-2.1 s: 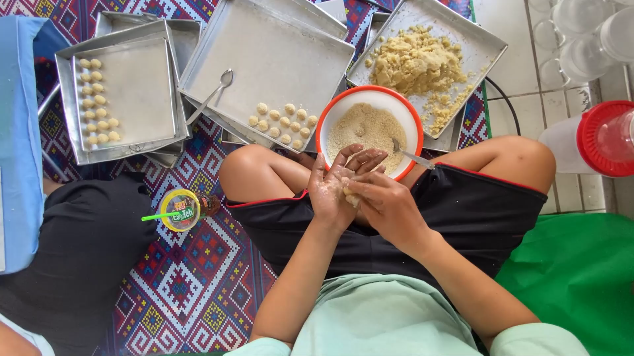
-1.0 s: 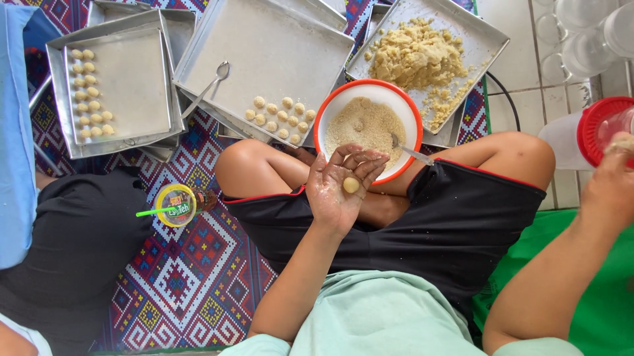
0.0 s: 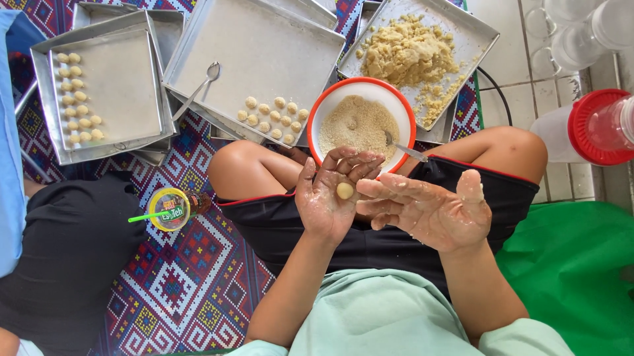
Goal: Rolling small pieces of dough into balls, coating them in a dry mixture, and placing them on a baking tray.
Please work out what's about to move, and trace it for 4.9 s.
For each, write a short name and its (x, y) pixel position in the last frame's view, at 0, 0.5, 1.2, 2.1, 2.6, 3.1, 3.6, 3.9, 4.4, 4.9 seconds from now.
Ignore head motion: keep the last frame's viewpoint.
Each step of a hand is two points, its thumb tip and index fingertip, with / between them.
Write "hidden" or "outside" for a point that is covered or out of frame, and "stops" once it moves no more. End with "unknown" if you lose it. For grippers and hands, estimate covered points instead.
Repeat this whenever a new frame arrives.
left hand: (306, 159)/(345, 150) (305, 162)/(351, 145) (304, 159)/(352, 138) (305, 159)/(351, 136) (300, 158)/(346, 131) (306, 158)/(350, 135) (309, 157)/(352, 135) (309, 157)/(350, 138) (305, 158)/(346, 137) (310, 159)/(351, 140)
right hand: (481, 172)/(386, 175) (382, 207)/(378, 168) (345, 208)/(338, 198) (342, 205)/(336, 187) (348, 201)/(344, 186) (343, 201)/(334, 192) (346, 201)/(339, 190) (345, 203)/(335, 193) (349, 205)/(343, 200) (351, 202)/(344, 196)

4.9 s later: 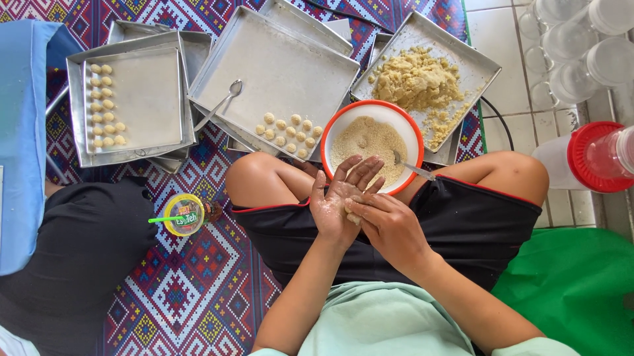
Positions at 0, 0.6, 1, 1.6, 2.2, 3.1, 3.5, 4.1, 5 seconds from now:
metal spoon: (413, 167) (413, 167) (413, 167) (413, 167) (413, 167) (400, 159) (396, 156) stops
left hand: (318, 172)/(356, 156) (316, 171)/(354, 157) (316, 172)/(352, 159) (318, 173)/(354, 160) (318, 172)/(354, 158) (301, 159)/(327, 146) (296, 144)/(316, 137) (304, 146)/(320, 139) (304, 146)/(320, 139)
right hand: (355, 214)/(348, 208) (351, 217)/(342, 206) (356, 215)/(346, 207) (351, 213)/(344, 205) (355, 213)/(347, 202) (390, 172)/(386, 161) (397, 156)/(396, 146) (401, 158)/(402, 158) (408, 156)/(406, 156)

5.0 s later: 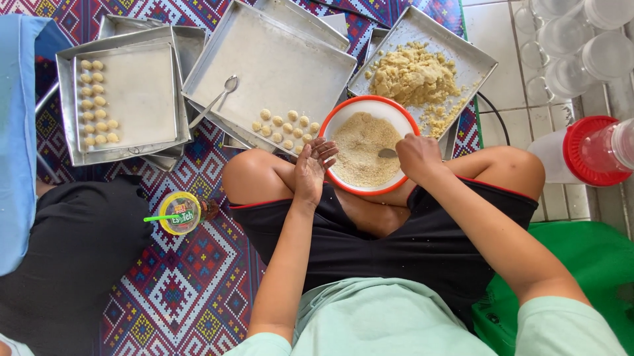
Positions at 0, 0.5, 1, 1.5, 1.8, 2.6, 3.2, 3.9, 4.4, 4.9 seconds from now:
metal spoon: (393, 153) (378, 162) (367, 165) (380, 159) (364, 153) (359, 167) (375, 114) (361, 143) (380, 148) (370, 147)
right hand: (409, 154)/(407, 155) (391, 162)/(388, 166) (377, 173)/(371, 169) (388, 163)/(387, 161) (374, 159)/(368, 154) (371, 173)/(365, 170) (387, 125)/(379, 120) (377, 149)/(366, 147) (391, 150)/(385, 150) (387, 153)/(380, 149)

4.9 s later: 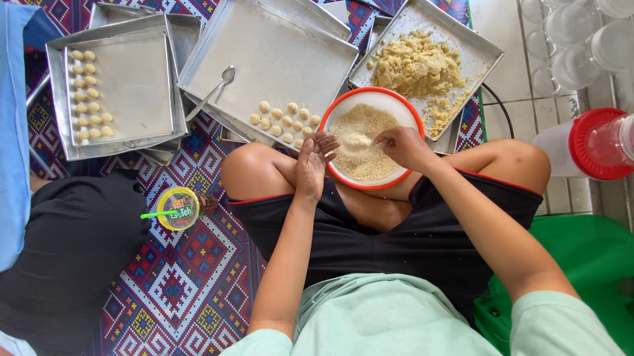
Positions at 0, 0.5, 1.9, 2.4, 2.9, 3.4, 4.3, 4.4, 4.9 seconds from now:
metal spoon: (368, 142) (386, 161) (385, 136) (360, 151) (380, 149) (365, 136) (366, 136) (367, 134) (381, 131)
right hand: (385, 148)/(377, 144) (393, 160)/(396, 159) (400, 143)/(397, 140) (372, 160)/(366, 158) (389, 153)/(385, 153) (378, 148)/(373, 141) (374, 141)/(366, 136) (378, 142)/(370, 135) (399, 138)/(388, 134)

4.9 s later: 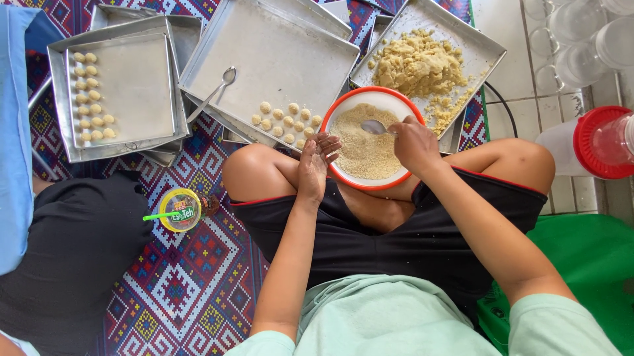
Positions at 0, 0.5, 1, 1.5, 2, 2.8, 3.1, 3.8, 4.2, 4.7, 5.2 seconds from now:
metal spoon: (382, 130) (366, 146) (390, 125) (370, 129) (391, 129) (399, 133) (368, 168) (400, 124) (370, 145) (400, 122) (367, 140)
right hand: (400, 137)/(389, 133) (378, 150)/(369, 146) (409, 133)/(398, 130) (380, 137)/(374, 133) (405, 137)/(401, 134) (415, 138)/(414, 136) (380, 169)/(376, 169) (413, 134)/(409, 130) (377, 147)/(370, 145) (414, 129)/(410, 125) (374, 147)/(368, 145)

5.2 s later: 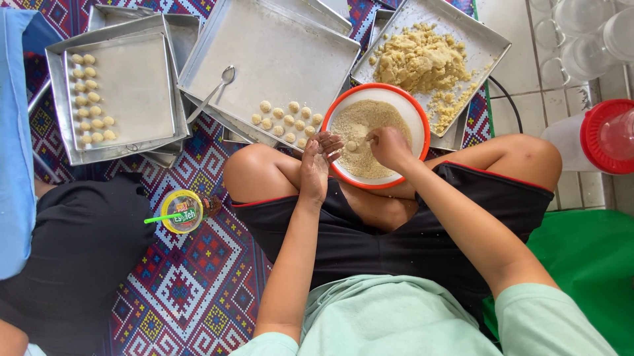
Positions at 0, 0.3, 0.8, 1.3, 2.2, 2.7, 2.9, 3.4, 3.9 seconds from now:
metal spoon: (367, 137) (386, 124) (376, 134) (400, 103) (402, 104) (375, 137) (383, 129) (371, 147) (396, 130)
right hand: (374, 145)/(368, 142) (398, 133)/(393, 128) (385, 140)/(380, 137) (418, 119)/(414, 109) (419, 121)/(415, 112) (385, 140)/(377, 139) (400, 134)/(393, 132) (387, 153)/(379, 150) (412, 140)/(409, 136)

